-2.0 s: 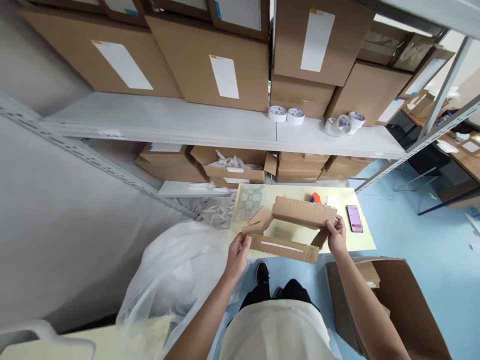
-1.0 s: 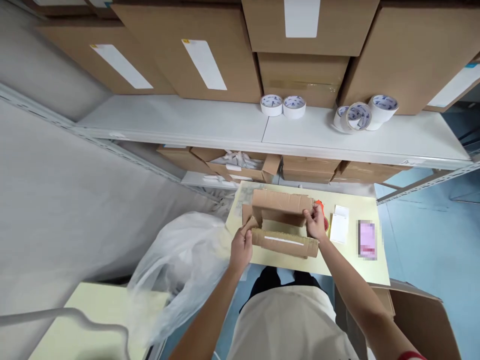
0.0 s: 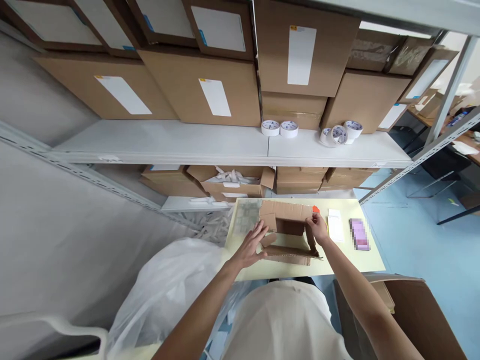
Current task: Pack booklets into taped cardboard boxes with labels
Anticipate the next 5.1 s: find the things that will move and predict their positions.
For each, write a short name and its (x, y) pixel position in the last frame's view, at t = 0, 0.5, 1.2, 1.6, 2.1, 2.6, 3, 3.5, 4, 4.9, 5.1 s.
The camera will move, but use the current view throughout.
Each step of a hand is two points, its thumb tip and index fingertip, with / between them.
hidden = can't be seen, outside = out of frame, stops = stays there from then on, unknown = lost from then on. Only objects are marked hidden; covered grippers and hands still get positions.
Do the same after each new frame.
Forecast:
left hand: (270, 253)/(269, 227) (267, 217)/(269, 213) (258, 220)/(265, 219) (249, 225)/(258, 217) (268, 228)/(251, 214) (267, 229)/(256, 213) (276, 232)/(280, 219) (286, 233)/(289, 217) (288, 237)/(285, 219) (282, 242)/(278, 222) (283, 244)/(279, 224)
right hand: (304, 217)/(307, 214) (309, 227)/(308, 225) (308, 232)/(305, 228) (303, 230)/(305, 232) unknown

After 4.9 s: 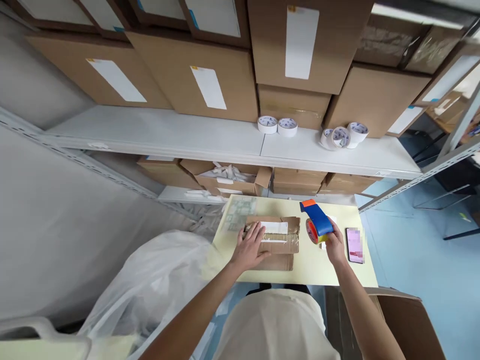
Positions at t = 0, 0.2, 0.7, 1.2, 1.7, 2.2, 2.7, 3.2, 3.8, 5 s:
small cardboard box: (273, 241) (270, 244) (264, 257) (260, 258) (260, 258) (260, 258) (260, 255) (258, 253) (273, 241) (278, 238)
orange and blue tape dispenser: (317, 221) (302, 223) (285, 229) (284, 231) (278, 226) (290, 230) (290, 231) (291, 230) (317, 231) (324, 229)
left hand: (268, 249)/(267, 227) (269, 252)/(268, 229) (261, 242)/(264, 231) (265, 223)/(267, 226) (258, 219)/(256, 222) (234, 230)/(230, 235) (243, 231)/(242, 226) (262, 254)/(256, 217) (266, 257)/(273, 220) (299, 252)/(299, 237)
right hand: (325, 232)/(323, 217) (322, 224)/(310, 217) (292, 222)/(294, 224) (293, 224)/(294, 227) (286, 219)/(287, 220) (293, 222)/(295, 225) (290, 226)/(294, 228) (292, 225)/(296, 228) (316, 228)/(329, 231) (307, 234)/(308, 232)

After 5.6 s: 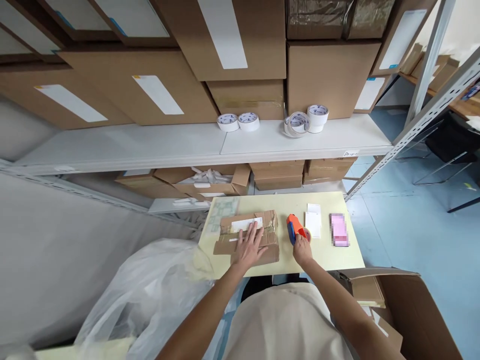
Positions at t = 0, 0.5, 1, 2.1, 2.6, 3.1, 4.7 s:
small cardboard box: (249, 238) (246, 240) (237, 240) (248, 238) (239, 242) (243, 244) (253, 238)
left hand: (267, 245)/(264, 227) (233, 250)/(207, 238) (219, 241)/(217, 231) (229, 254)/(232, 237) (222, 234)/(226, 221) (227, 248)/(227, 231) (215, 228)/(213, 226)
right hand: (298, 246)/(294, 234) (289, 245)/(288, 227) (272, 237)/(278, 221) (274, 257)/(277, 239) (271, 235)/(280, 218) (267, 257)/(276, 234) (265, 253)/(281, 237)

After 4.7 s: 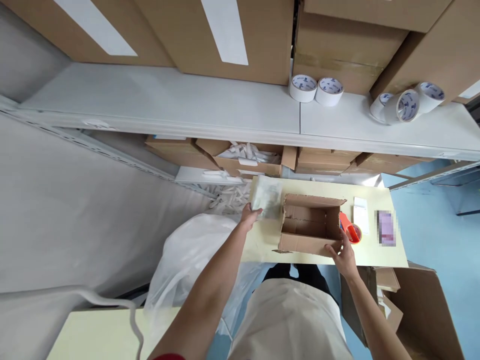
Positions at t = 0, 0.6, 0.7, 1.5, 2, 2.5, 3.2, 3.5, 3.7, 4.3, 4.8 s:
small cardboard box: (310, 226) (307, 223) (306, 227) (301, 234) (303, 232) (300, 231) (304, 237) (302, 224) (303, 229) (304, 228) (309, 227)
plastic-wrapped booklet pack: (266, 197) (299, 205) (319, 221) (319, 238) (318, 248) (318, 244) (315, 261) (315, 261) (315, 261) hidden hidden
left hand: (262, 209)/(258, 206) (271, 206)/(267, 194) (291, 212)/(290, 201) unknown
right hand: (328, 243)/(338, 228) (325, 238)/(335, 222) (326, 238)/(336, 221) (329, 240)/(332, 221) (330, 240)/(332, 221) (324, 246)/(330, 230) (336, 226)/(335, 210) (337, 230)/(337, 214) (336, 225)/(334, 214) (330, 220)/(331, 217) (330, 220)/(329, 215)

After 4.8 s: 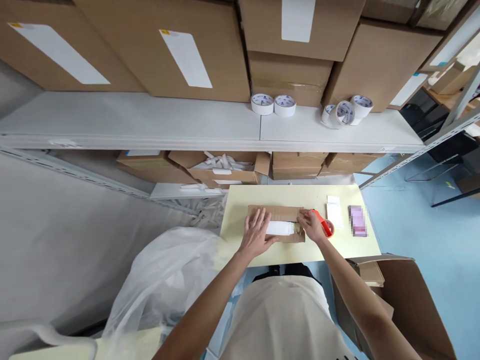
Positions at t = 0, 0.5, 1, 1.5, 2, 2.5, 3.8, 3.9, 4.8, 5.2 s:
small cardboard box: (279, 225) (278, 224) (278, 225) (278, 226) (281, 243) (277, 247) (281, 237) (281, 239) (283, 234) (273, 234)
orange and blue tape dispenser: (323, 224) (323, 224) (319, 223) (322, 215) (292, 227) (295, 229) (304, 226) (302, 227) (326, 229) (320, 227)
left hand: (275, 236)/(269, 213) (276, 237)/(274, 218) (279, 241)/(271, 216) (277, 242)/(275, 220) (281, 250)/(274, 227) (277, 225)/(275, 228) (258, 233)/(254, 222) (262, 234)/(254, 222) (273, 254)/(275, 215) (305, 254)/(300, 216)
right hand: (300, 218)/(300, 213) (307, 220)/(305, 215) (315, 235)/(312, 227) (335, 220)/(334, 222) (294, 213)/(299, 218) (299, 215)/(304, 221) (303, 224)/(309, 221) (304, 224)/(309, 221) (327, 226)/(326, 223) (321, 225)/(318, 222)

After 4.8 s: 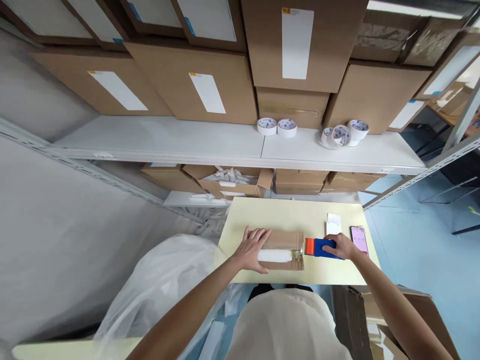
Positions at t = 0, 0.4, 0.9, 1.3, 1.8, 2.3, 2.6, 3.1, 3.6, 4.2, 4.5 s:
small cardboard box: (278, 250) (269, 248) (270, 248) (269, 243) (270, 240) (268, 241) (266, 243) (265, 238) (265, 233) (272, 230) (276, 227)
orange and blue tape dispenser: (323, 248) (316, 245) (325, 249) (314, 243) (316, 249) (319, 251) (319, 251) (319, 251) (314, 253) (310, 254) (314, 259)
left hand: (266, 270)/(272, 229) (298, 273)/(297, 232) (300, 268)/(307, 242) (304, 261)/(304, 245) (287, 257)/(279, 230) unknown
right hand: (323, 245)/(323, 241) (318, 244)/(315, 240) (328, 249)/(329, 246) (312, 247)/(312, 244) (315, 261)/(309, 246) (291, 255)/(291, 226) (288, 253)/(290, 230) (285, 230)/(288, 229) (304, 262)/(309, 253) (311, 262)/(312, 260) (320, 266)/(317, 268)

